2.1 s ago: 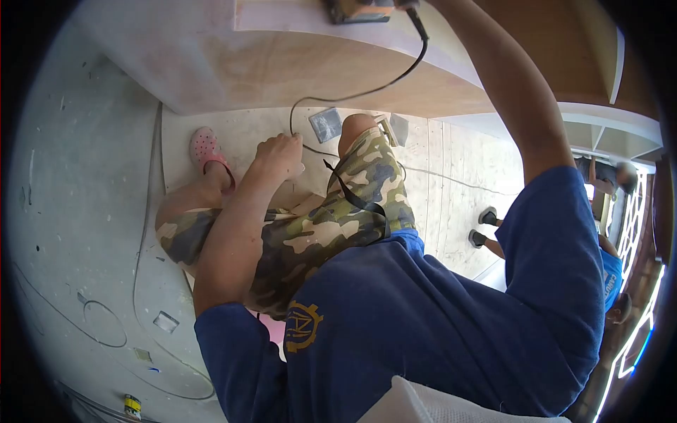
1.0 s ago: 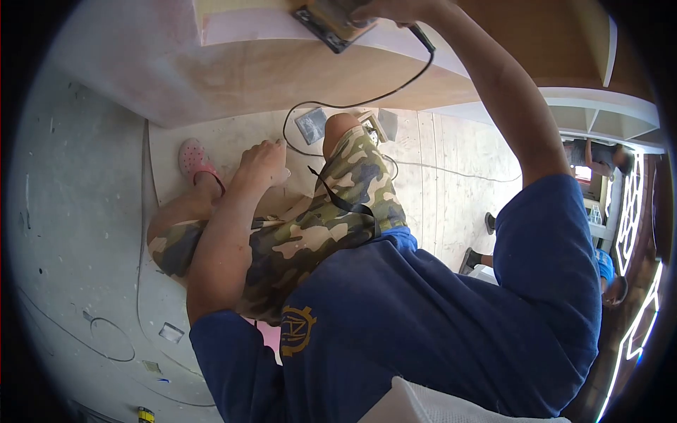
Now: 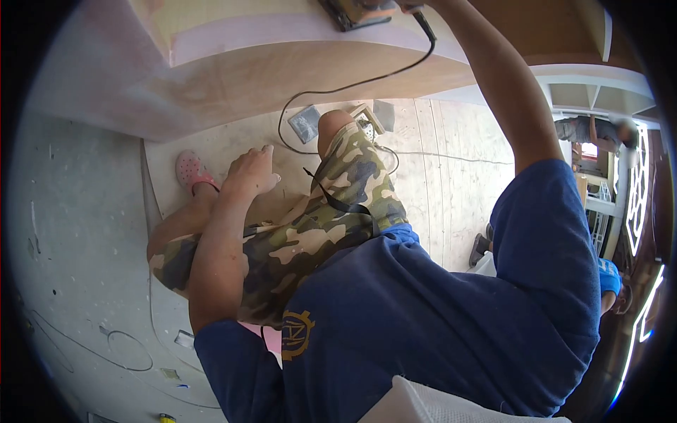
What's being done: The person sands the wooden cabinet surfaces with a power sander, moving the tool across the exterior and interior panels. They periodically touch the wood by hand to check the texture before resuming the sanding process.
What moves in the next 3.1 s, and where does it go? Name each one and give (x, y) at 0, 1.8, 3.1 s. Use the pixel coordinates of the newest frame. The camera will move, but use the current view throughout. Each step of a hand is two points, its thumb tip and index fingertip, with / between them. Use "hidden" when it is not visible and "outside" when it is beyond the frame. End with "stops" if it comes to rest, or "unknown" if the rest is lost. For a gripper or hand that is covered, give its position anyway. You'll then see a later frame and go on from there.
orange and gray power sander: (362, 12) (257, 21) (198, 51)
right hand: (367, 1)/outside (250, 2)/outside (238, 23)/(163, 6)

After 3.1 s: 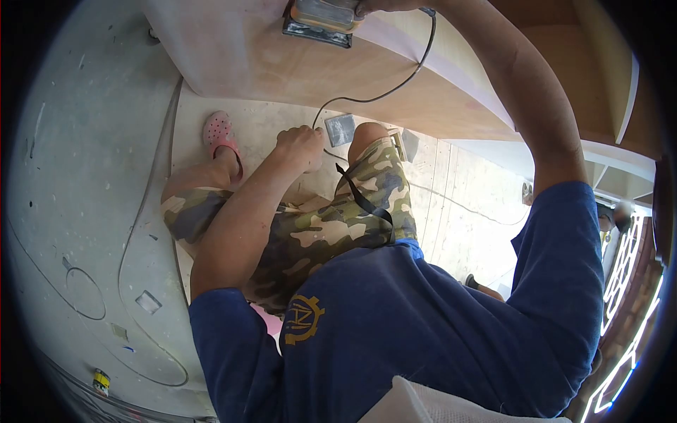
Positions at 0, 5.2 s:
orange and gray power sander: (322, 16) (358, 8)
right hand: (365, 12)/outside (382, 5)/outside

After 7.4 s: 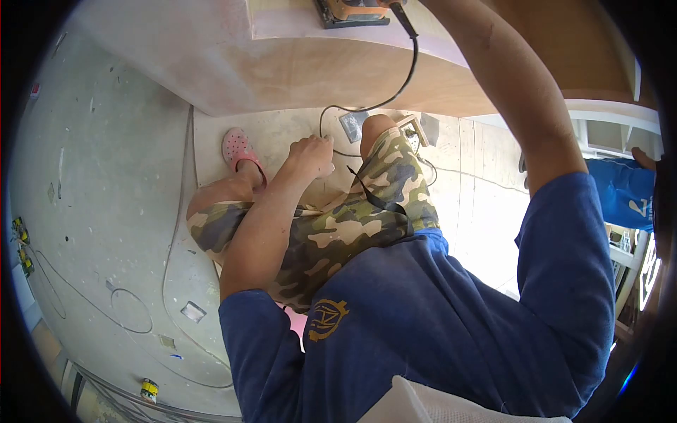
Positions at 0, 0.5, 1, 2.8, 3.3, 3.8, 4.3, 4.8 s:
orange and gray power sander: hidden hidden (304, 22) (468, 75) (412, 84) (435, 84) (434, 84) (421, 80)

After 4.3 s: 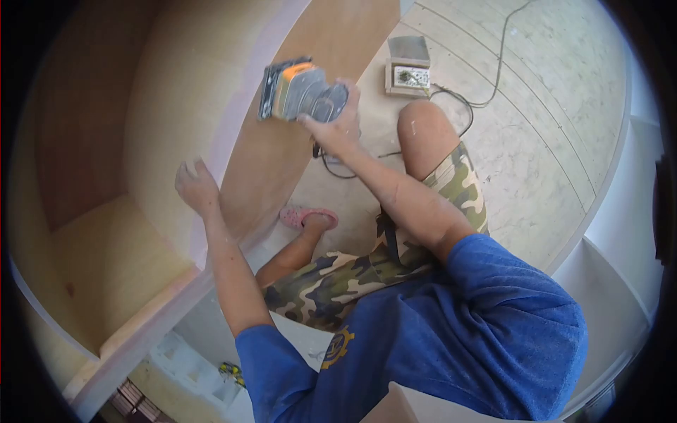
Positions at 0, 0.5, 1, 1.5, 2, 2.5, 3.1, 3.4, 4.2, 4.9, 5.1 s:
orange and gray power sander: (300, 92) (281, 121) (315, 76) (311, 68) (326, 49) outside outside (369, 1) outside outside (379, 11)
left hand: (197, 159)/(182, 164) (197, 158)/(182, 164) (198, 159)/(184, 164) (198, 158)/(183, 163) (192, 172)/(178, 177) (207, 120)/(188, 123) stops
right hand: (302, 124)/(333, 87) (296, 150)/(306, 117) (317, 93)/(351, 74) (308, 90)/(356, 66) (326, 66)/(370, 37) outside outside (380, 1)/(395, 3) outside outside (382, 16)/(403, 17)

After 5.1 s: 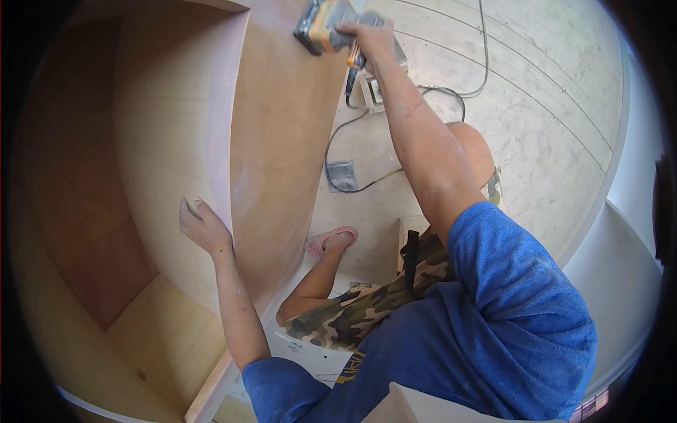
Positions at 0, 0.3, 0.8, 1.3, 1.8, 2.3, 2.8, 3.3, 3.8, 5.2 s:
orange and gray power sander: (334, 25) (322, 46) (303, 8) (297, 2) (292, 26) (301, 13) (312, 46) (318, 44) (327, 50) (272, 152)
right hand: (339, 31)/(365, 23) (332, 57)/(360, 42) (307, 26)/outside (305, 10)/outside (299, 52)/outside (310, 25)/outside (318, 68)/(354, 29) (322, 60)/(358, 29) (334, 56)/(354, 46) (280, 158)/(292, 131)

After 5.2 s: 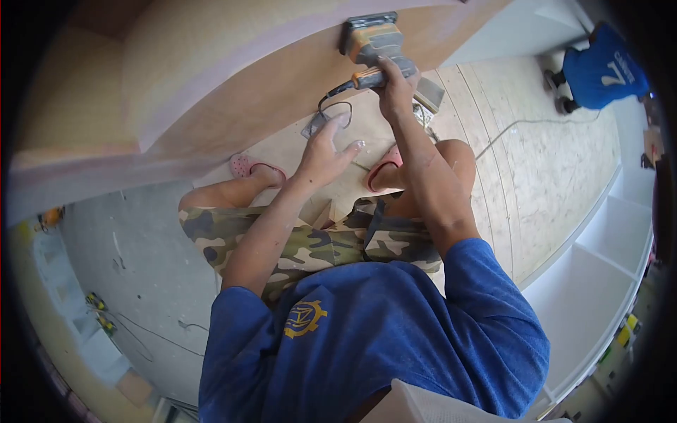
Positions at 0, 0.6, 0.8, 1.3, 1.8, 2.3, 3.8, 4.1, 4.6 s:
orange and gray power sander: (376, 48) (291, 71) (287, 73) (278, 78) (292, 71) (273, 85) (224, 120) (247, 106) (212, 128)
left hand: (355, 143)/(341, 110) (295, 109)/(314, 99) (284, 109)/(315, 96) (314, 125)/(287, 106) (323, 105)/(295, 90) (302, 118)/(261, 108) (245, 125)/(226, 141) (271, 110)/(252, 127) (216, 141)/(222, 136)
right hand: (384, 56)/(397, 55) (286, 103)/(330, 66) (285, 105)/(324, 59) (271, 124)/(296, 60) (282, 113)/(312, 52) (264, 128)/(294, 65) outside outside outside

